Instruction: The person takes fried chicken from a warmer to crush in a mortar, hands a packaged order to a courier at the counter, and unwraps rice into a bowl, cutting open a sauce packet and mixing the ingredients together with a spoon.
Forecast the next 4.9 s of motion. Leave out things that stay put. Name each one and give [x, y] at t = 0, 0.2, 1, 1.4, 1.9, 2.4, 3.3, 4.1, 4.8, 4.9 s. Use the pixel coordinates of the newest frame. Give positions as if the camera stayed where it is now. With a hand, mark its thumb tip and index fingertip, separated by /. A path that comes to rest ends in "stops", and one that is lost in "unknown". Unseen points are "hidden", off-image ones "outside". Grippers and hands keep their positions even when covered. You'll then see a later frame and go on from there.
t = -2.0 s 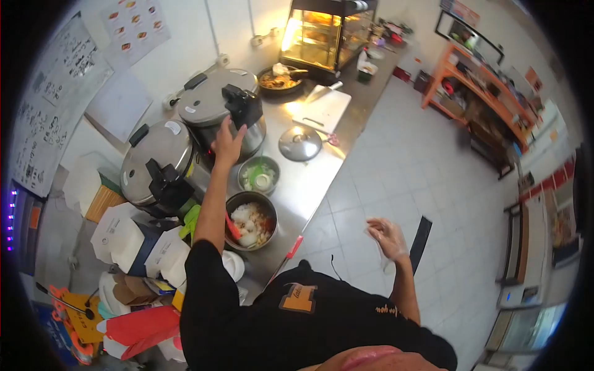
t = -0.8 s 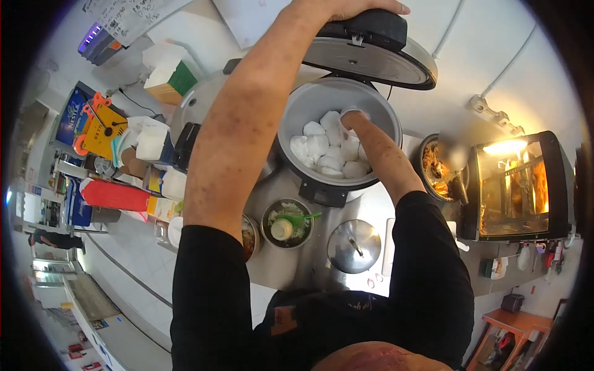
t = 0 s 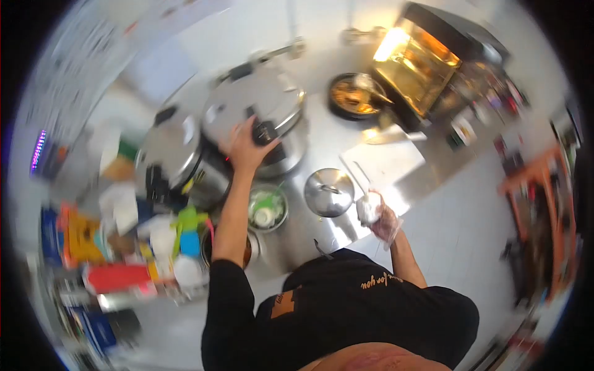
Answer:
white paper rice portion wrapper: [368, 208] [422, 263] [519, 285] [544, 256] [557, 253] [574, 213] [576, 201] stops
left hand: [275, 137]/[248, 116] [305, 178]/[286, 164] [497, 282]/[498, 280] [531, 259]/[532, 257] [553, 242]/[554, 240] [557, 187]/[556, 183] unknown
right hand: [379, 206]/[370, 192] [413, 258]/[409, 240] [496, 284]/[495, 270] [527, 263]/[524, 254] [548, 262]/[548, 254] [568, 221]/[567, 214] [571, 207]/[569, 201] stops

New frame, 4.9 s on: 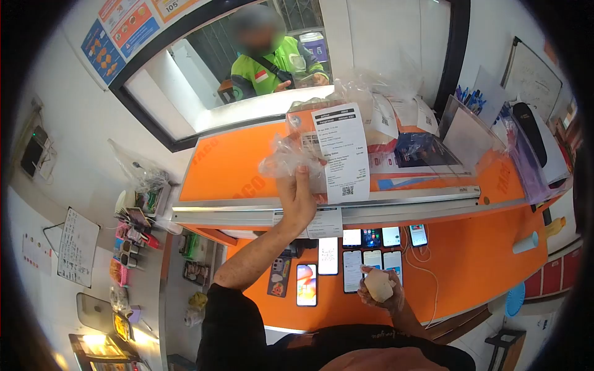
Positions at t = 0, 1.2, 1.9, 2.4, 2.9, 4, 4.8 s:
white paper rice portion wrapper: [379, 286] [367, 328] outside outside hidden hidden hidden
plastic takeaway bag with box and receipt: [320, 150] [226, 131] outside hidden hidden hidden hidden
left hand: [298, 164]/[312, 155] [205, 93]/[216, 101] outside unknown
right hand: [391, 270]/[364, 269] [377, 326]/[360, 312] outside unknown

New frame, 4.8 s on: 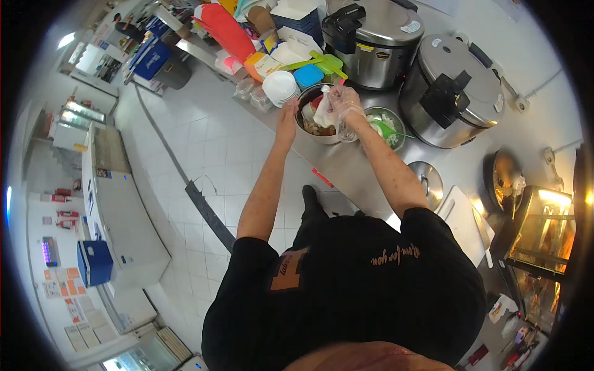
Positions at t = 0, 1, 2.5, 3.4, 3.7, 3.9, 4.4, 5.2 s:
white paper rice portion wrapper: [325, 109] [339, 106] [294, 55] stops
small pale yellow cup: hidden hidden [328, 106] [386, 114] [387, 128] stops
red plastic rice spoon: [316, 101] [316, 101] [316, 101] [316, 101] [316, 101] [324, 97] [332, 119] [314, 141]
dark metal mixing bowl: [320, 114] [320, 114] [320, 114] [320, 114] [320, 114] [320, 114] [327, 111] [334, 130]
left hand: [290, 102]/[295, 99] [313, 97]/[320, 91] [282, 87]/[288, 84] [295, 103]/[298, 103] [293, 108]/[294, 111] [296, 114]/[296, 120] [301, 109]/[302, 108] [304, 125]/[309, 121]
right hand: [330, 95]/[330, 96] [330, 97]/[329, 92] [339, 106]/[343, 106] [384, 118]/[385, 121] [364, 124]/[373, 127] [325, 105]/[331, 101] [335, 120]/[339, 123] [317, 142]/[322, 145]

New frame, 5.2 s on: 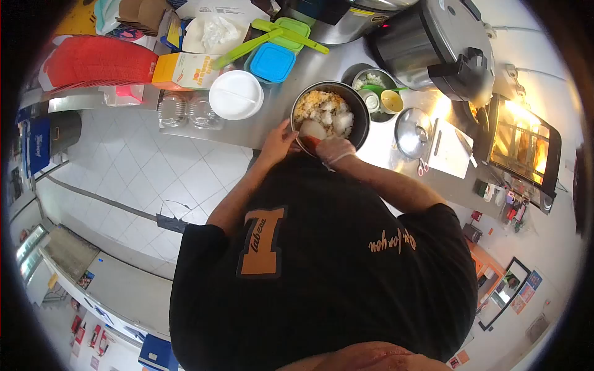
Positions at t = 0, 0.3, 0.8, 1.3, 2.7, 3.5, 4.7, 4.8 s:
red plastic rice spoon: [312, 142] [316, 117] [318, 111] [313, 115] [308, 128] [313, 121] [307, 107] [307, 113]
left hand: [297, 133]/[292, 119] [296, 121]/[293, 107] [294, 114]/[291, 104] stops
right hand: [326, 149]/[329, 148] [332, 126]/[335, 124] [332, 125]/[335, 127] [329, 125]/[332, 126] [325, 128]/[326, 128] [324, 131]/[321, 131] [311, 125]/[310, 123] [320, 126]/[320, 125]

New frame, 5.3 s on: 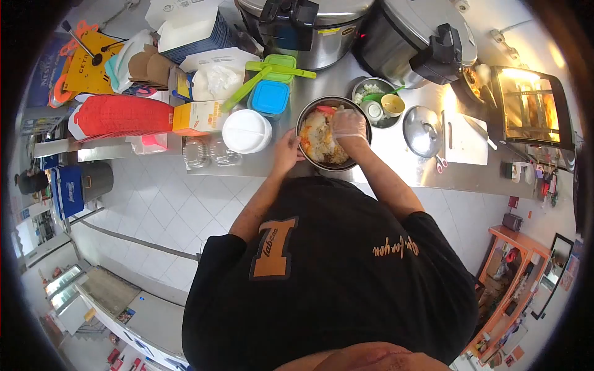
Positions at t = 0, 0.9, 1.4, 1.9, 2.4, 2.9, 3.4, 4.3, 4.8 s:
red plastic rice spoon: [327, 110] [328, 143] [315, 130] [321, 123] [310, 132] [319, 113] [312, 137] [312, 123] [310, 123]
right hand: [335, 124]/[338, 122] [340, 147]/[341, 145] [327, 141]/[327, 141] [337, 142]/[334, 137] [321, 145]/[321, 142] [331, 129]/[334, 128] [327, 138]/[331, 138] [329, 137]/[324, 131] [324, 133]/[325, 132]

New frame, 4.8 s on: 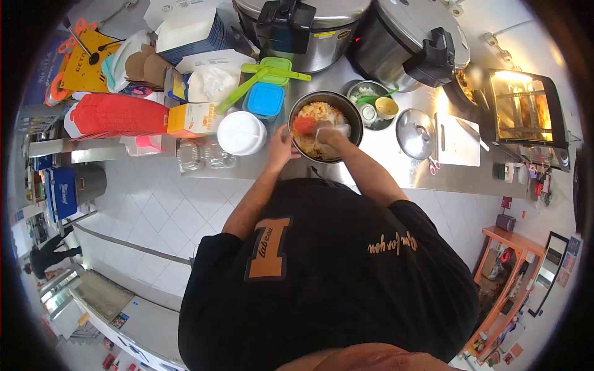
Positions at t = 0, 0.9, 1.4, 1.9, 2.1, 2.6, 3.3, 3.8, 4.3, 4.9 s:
red plastic rice spoon: [304, 125] [309, 139] [313, 148] [301, 128] [310, 123] [311, 144] [302, 140] [297, 125] [314, 151] [323, 147]
left hand: [292, 134]/[288, 124] [288, 134]/[285, 125] [289, 132]/[285, 124] [288, 133]/[285, 126] [289, 133]/[285, 126] [287, 133]/[284, 126] [287, 133]/[284, 126] [287, 134]/[284, 128] [295, 143]/[291, 137] [302, 133]/[287, 124]
right hand: [318, 136]/[319, 134] [319, 139]/[325, 138] [324, 149]/[326, 148] [319, 143]/[320, 141] [325, 129]/[327, 127] [327, 141]/[329, 141] [319, 135]/[323, 134] [315, 124]/[318, 123] [320, 150]/[321, 151] [374, 120]/[375, 118]

